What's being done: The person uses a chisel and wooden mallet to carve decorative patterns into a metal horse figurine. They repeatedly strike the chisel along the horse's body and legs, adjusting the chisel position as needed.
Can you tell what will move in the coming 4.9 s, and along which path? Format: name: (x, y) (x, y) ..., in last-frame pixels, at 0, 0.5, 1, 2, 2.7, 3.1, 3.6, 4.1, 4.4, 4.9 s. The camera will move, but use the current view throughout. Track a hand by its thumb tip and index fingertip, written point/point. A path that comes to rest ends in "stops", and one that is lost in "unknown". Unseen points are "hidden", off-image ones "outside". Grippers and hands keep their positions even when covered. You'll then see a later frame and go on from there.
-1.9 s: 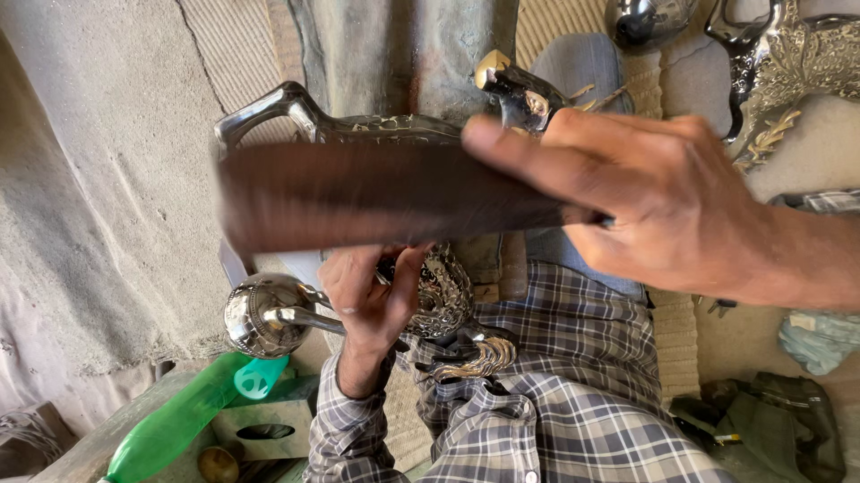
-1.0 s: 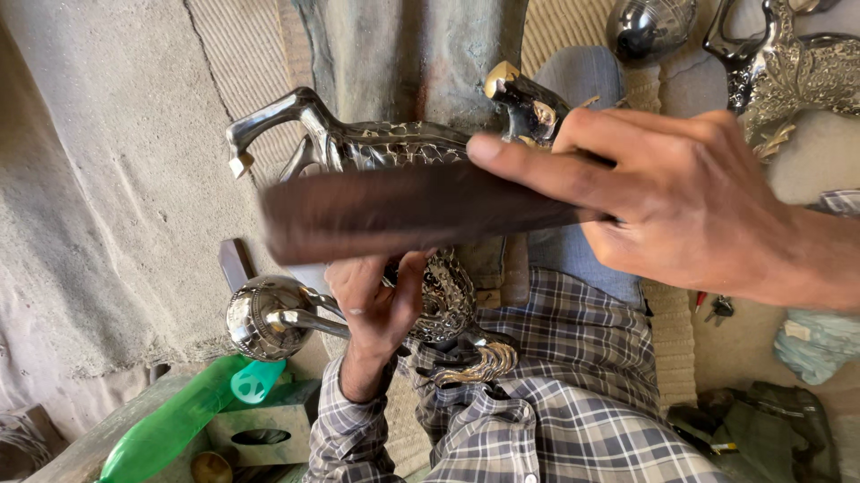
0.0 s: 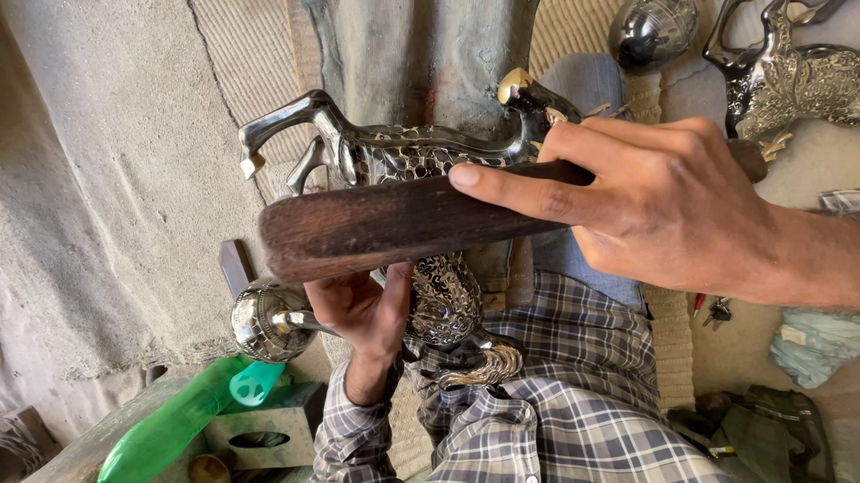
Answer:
dark wooden mallet: (490, 204) (498, 207) (443, 232) (423, 213) (496, 195) (428, 215) (491, 189) (428, 180) (488, 194) (434, 163)
left hand: (398, 259)/(337, 235) (410, 279)/(357, 267) (369, 286)/(379, 256) (412, 265)/(389, 254) (418, 260)/(384, 240) (422, 261)/(406, 242) (411, 258)/(400, 242) (419, 256)/(394, 242) (416, 257)/(393, 234) (426, 248)/(406, 229)
right hand: (581, 177)/(477, 189) (508, 188)/(410, 240) (521, 186)/(397, 211) (550, 166)/(416, 182) (568, 154)/(432, 175) (538, 163)/(413, 181) (550, 150)/(430, 193) (545, 162)/(437, 171) (558, 164)/(441, 161) (566, 153)/(447, 151)

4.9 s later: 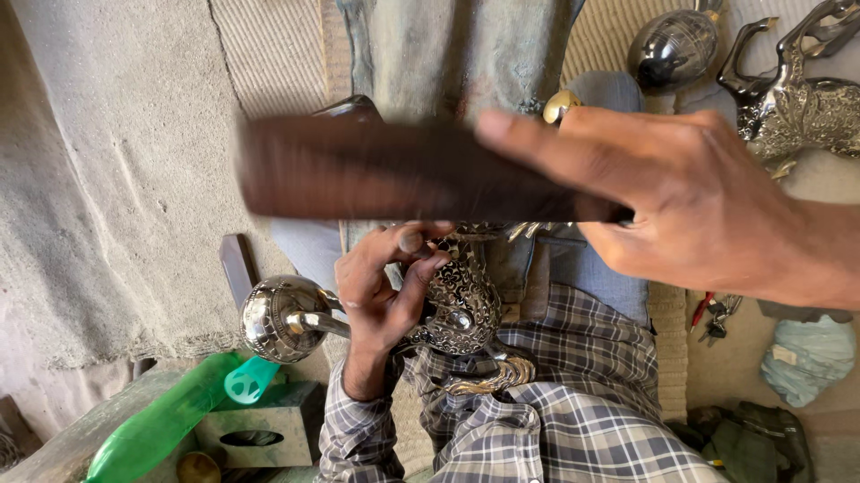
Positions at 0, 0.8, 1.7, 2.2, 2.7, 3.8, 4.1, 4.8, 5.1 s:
dark wooden mallet: (464, 174) (491, 171) (475, 107) (473, 184) (759, 245) (740, 238) (707, 217) (685, 173) (636, 182)
small metal chisel: (419, 246) (432, 236) (421, 237) (426, 242) (424, 235) (517, 248) (516, 222) stops
left hand: (443, 257)/(425, 237) (452, 256)/(436, 229) (444, 244)/(413, 211) (448, 252)/(431, 237) (436, 254)/(429, 211) (491, 259)/(545, 228) (497, 240)/(539, 194) (495, 239)/(540, 198) (495, 235)/(546, 197)
right hand: (592, 172)/(482, 166) (605, 164)/(490, 152) (598, 165)/(533, 71) (612, 152)/(492, 163) (624, 246)/(714, 182) (620, 265)/(686, 243) (627, 258)/(719, 225) (613, 245)/(675, 193) (623, 248)/(676, 184)

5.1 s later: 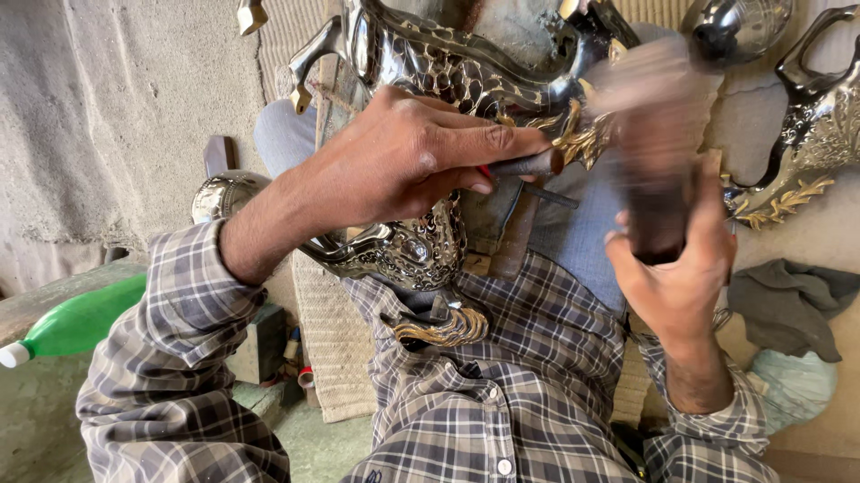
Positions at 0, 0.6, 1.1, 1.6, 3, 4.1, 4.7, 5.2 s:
dark wooden mallet: (654, 161) (697, 165) (607, 177) (749, 249) (728, 190) (717, 202) (687, 201) (740, 318)
small metal chisel: (515, 166) (516, 168) (511, 172) (516, 150) (526, 163) (527, 186) (478, 161) (505, 186)
left hand: (484, 178)/(546, 138) (482, 178)/(540, 143) (484, 182)/(542, 149) (490, 173)/(544, 119) (495, 181)/(553, 139) (455, 173)/(547, 164) (465, 182)/(497, 130) (482, 203)/(543, 160)
right hand: (621, 233)/(697, 168) (616, 221)/(674, 174) (621, 221)/(668, 179) (616, 253)/(742, 237) (613, 243)/(733, 199) (619, 242)/(712, 193) (588, 253)/(629, 231) (625, 277)/(750, 284)

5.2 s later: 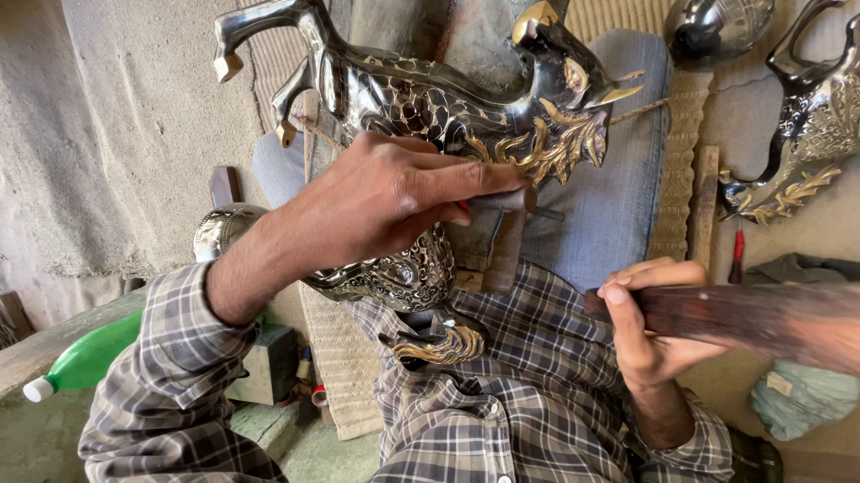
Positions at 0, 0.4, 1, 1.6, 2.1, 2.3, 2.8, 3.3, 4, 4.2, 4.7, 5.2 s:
dark wooden mallet: (746, 319) (722, 217) (614, 192) (621, 177) (611, 175) (619, 180) (714, 250) (543, 195) (497, 183) (487, 194) (437, 205) (511, 220)
small metal chisel: (490, 201) (496, 212) (498, 185) (498, 184) (497, 187) (499, 188) (390, 189) (395, 221) hidden hidden hidden hidden
left hand: (470, 219)/(524, 174) (466, 228)/(523, 184) (472, 208)/(518, 157) (472, 206)/(523, 153) (474, 207)/(526, 153) (475, 208)/(529, 153) (405, 194)/(400, 165) (409, 219)/(389, 196) (382, 228)/(365, 210) (388, 239)/(382, 216) (379, 273)/(369, 245) (382, 231)/(378, 228)
right hand: (625, 282)/(754, 284) (597, 263)/(693, 228) (587, 255)/(638, 197) (598, 247)/(655, 182) (594, 245)/(637, 192) (597, 243)/(638, 192) (593, 238)/(638, 214) (580, 260)/(648, 193) (616, 222)/(638, 179) (636, 224)/(691, 176) (596, 235)/(694, 180) (591, 222)/(540, 208)

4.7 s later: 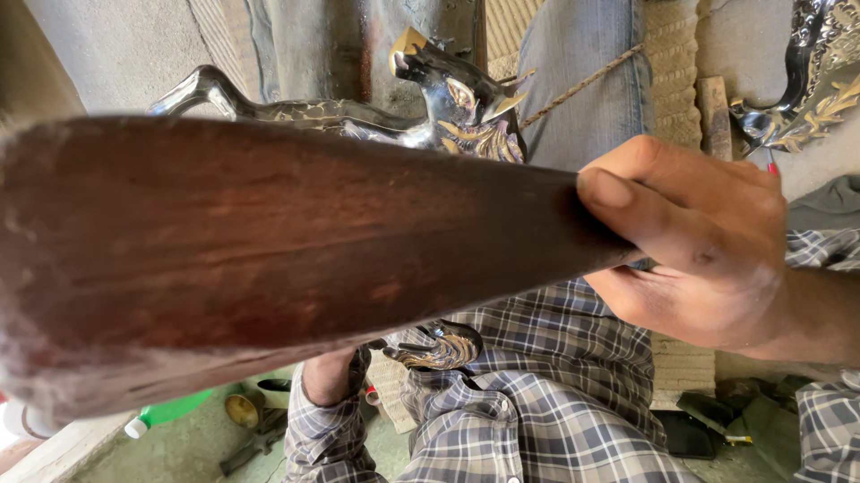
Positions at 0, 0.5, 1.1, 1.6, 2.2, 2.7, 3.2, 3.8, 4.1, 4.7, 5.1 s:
dark wooden mallet: (370, 241) (477, 221) (450, 231) (429, 223) (449, 215) (450, 212) (467, 241) (455, 285) (537, 235) (480, 248) (521, 231)
left hand: (381, 286)/(363, 263) (372, 247)/(363, 247) (362, 247)/(356, 256) (364, 250)/(352, 239) (368, 241)/(357, 226) (372, 245)/(354, 227) (389, 275)/(357, 265) (345, 329)/(354, 257) (395, 318)/(363, 280) (386, 278)/(361, 274) (385, 270)/(360, 263)
right hand: (560, 225)/(587, 185) (568, 202)/(493, 210) (533, 209)/(469, 219) (538, 188)/(510, 170) (549, 188)/(489, 178) (570, 195)/(492, 179) (565, 207)/(521, 211) (558, 238)/(563, 227) (546, 229)/(501, 232) (547, 228)/(511, 225) (541, 217)/(472, 240)

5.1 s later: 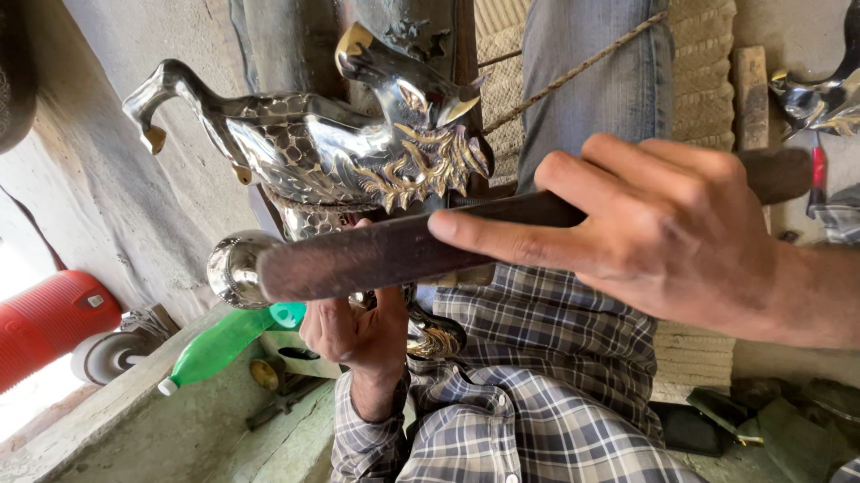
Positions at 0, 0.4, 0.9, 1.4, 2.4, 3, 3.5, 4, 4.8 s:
dark wooden mallet: (504, 228) (488, 223) (415, 206) (449, 206) (429, 176) (430, 216) (449, 215) (419, 178) (556, 178)
small metal chisel: hidden hidden hidden hidden (356, 246) hidden hidden (360, 238) (312, 239)
left hand: (379, 257)/(350, 251) (374, 255)/(353, 249) (377, 258)/(357, 248) (375, 253)/(352, 245) (380, 247)/(350, 243) (378, 243)/(361, 236) (376, 242)/(360, 236) (379, 239)/(368, 249) (342, 242)/(295, 216)
right hand: (532, 211)/(447, 239) (559, 190)/(448, 219) (549, 195)/(498, 174) (579, 170)/(490, 184) (598, 157)/(477, 154) (555, 194)/(453, 183) (557, 191)/(459, 198) (552, 178)/(468, 131) (578, 212)/(605, 151)

